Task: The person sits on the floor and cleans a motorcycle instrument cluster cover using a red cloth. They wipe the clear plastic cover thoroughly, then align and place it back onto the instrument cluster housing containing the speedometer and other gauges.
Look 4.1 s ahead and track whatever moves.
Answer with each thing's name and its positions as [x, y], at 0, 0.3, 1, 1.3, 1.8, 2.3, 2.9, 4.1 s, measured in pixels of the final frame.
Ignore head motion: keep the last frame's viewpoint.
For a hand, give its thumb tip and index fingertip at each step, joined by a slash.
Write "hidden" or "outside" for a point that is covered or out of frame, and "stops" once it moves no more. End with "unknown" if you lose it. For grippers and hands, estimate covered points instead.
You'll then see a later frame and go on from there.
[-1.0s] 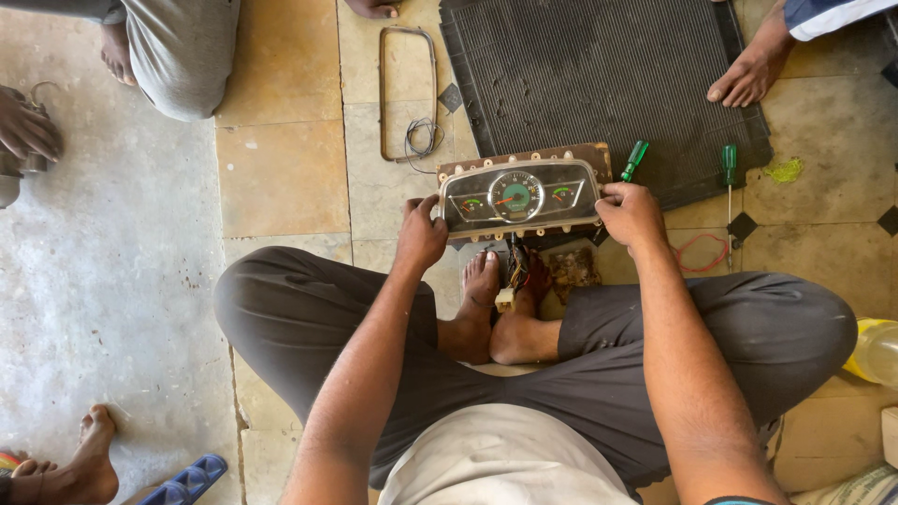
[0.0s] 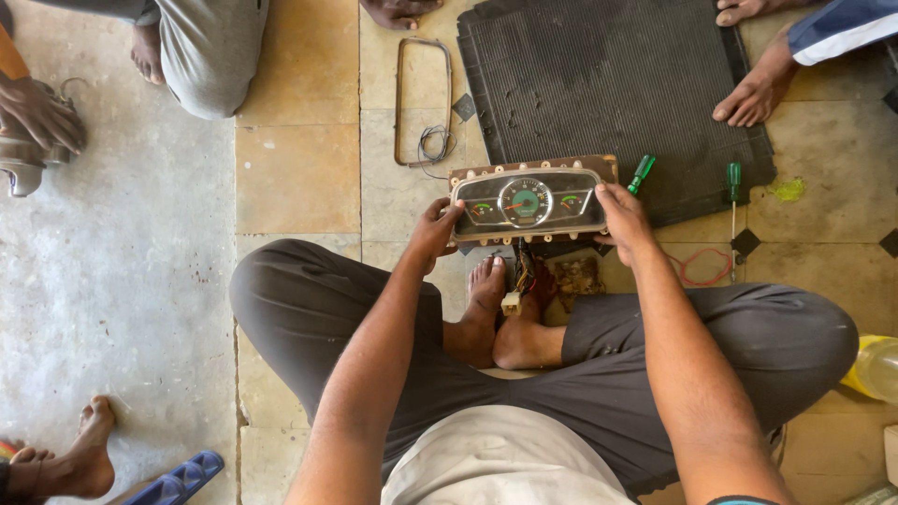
instrument cluster with clear cover: [528, 202] [524, 200] [577, 279] [592, 293] [604, 311] [550, 224] [531, 194] [536, 196]
left hand: [460, 204]/[453, 201] [461, 200]/[452, 196] [460, 319]/[442, 261] [469, 354]/[453, 299] [494, 380]/[476, 328] [460, 217]/[447, 196] [466, 183]/[455, 179] [467, 188]/[456, 189]
right hand: [599, 189]/[594, 189] [596, 184]/[587, 184] [699, 300]/[704, 263] [714, 338]/[733, 298] [726, 357]/[749, 325] [649, 230]/[653, 207] [601, 177]/[600, 178] [604, 186]/[612, 184]

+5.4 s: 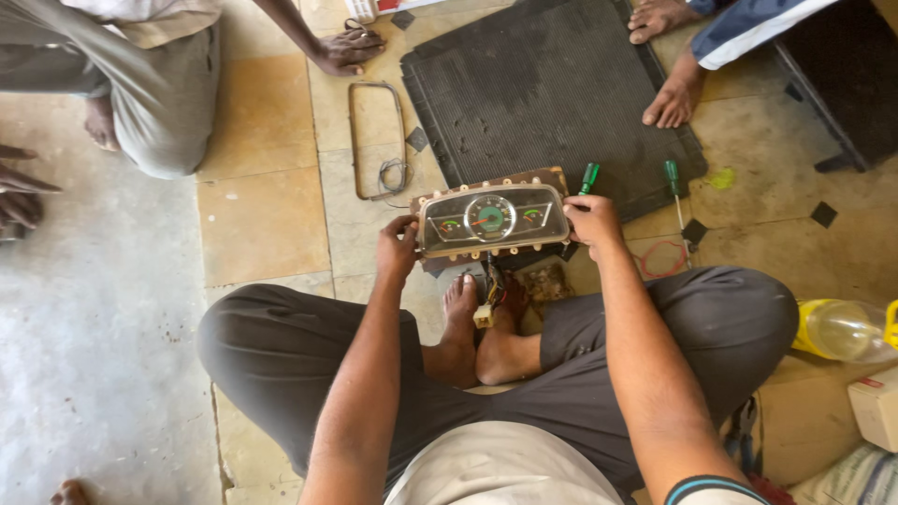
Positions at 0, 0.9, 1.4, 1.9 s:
instrument cluster with clear cover: [491, 219] [490, 216] [508, 200] [542, 257]
left hand: [417, 223]/[419, 219] [419, 207]/[423, 214] [413, 192]/[435, 184] [584, 370]/[523, 253]
right hand: [564, 205]/[562, 202] [557, 195]/[554, 200] [579, 180]/[563, 182] [553, 185]/[522, 186]

